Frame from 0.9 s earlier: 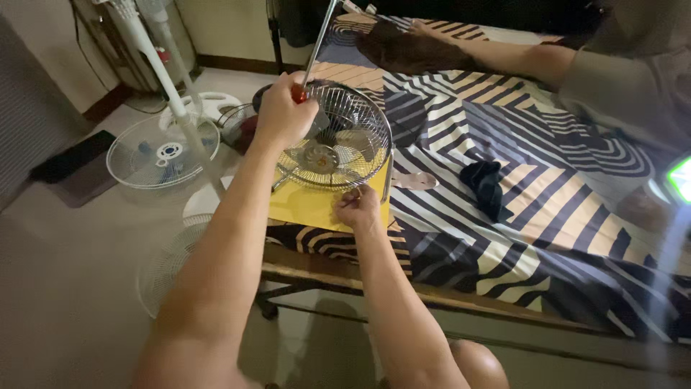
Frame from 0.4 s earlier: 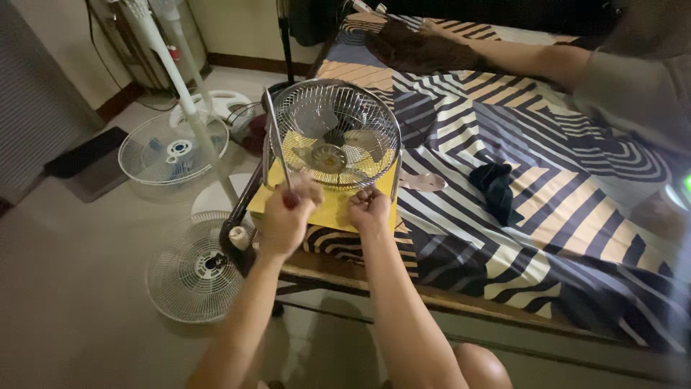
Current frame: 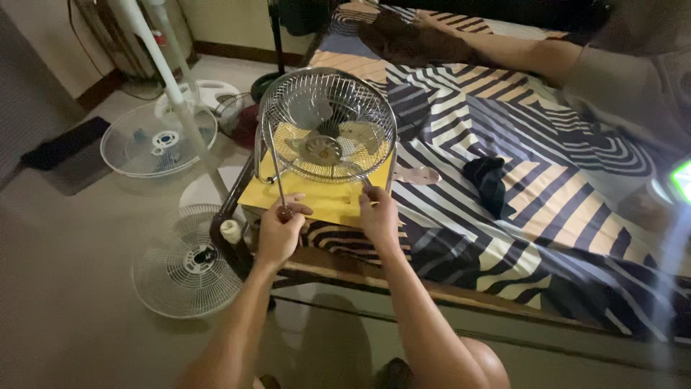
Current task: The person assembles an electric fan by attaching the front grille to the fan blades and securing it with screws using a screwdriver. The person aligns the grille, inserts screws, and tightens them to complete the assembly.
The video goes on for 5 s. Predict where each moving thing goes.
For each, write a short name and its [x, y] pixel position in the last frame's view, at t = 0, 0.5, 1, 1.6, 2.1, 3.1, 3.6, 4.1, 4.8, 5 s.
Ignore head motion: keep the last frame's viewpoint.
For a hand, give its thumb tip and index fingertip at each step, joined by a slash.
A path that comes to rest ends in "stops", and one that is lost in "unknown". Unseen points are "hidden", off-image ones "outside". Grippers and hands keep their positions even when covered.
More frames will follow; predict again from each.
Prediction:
screwdriver with red and black handle: [280, 189] [292, 195] [326, 222] [327, 266] [321, 255] stops
left hand: [299, 218]/[303, 198] [306, 223]/[310, 205] [328, 248]/[342, 237] [323, 286]/[327, 286] [319, 261]/[328, 262] [322, 256]/[332, 258] [316, 254]/[328, 259] [310, 253]/[314, 263] [313, 260]/[317, 271] [310, 255]/[315, 275]
right hand: [364, 196]/[363, 192] [352, 206]/[355, 205] [419, 177]/[417, 177] [380, 192]/[374, 194] [364, 188]/[365, 188] [360, 183]/[360, 194] [359, 190]/[357, 192] stops

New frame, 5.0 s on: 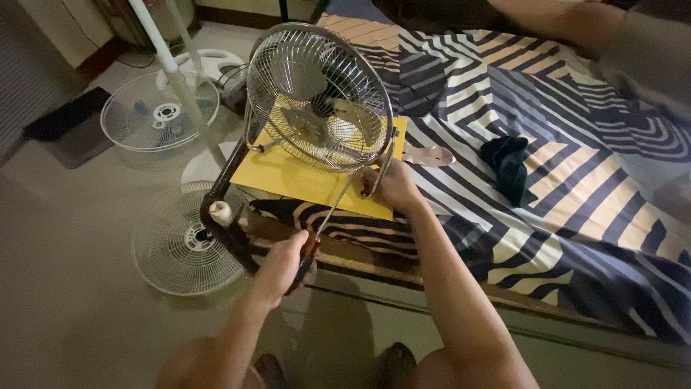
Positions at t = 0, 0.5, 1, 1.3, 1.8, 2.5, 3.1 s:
left hand: [310, 237]/[314, 258] [318, 245]/[303, 247] [306, 233]/[319, 252] [306, 233]/[318, 252] [315, 247]/[304, 250] [306, 247]/[304, 259] [305, 238]/[300, 254]

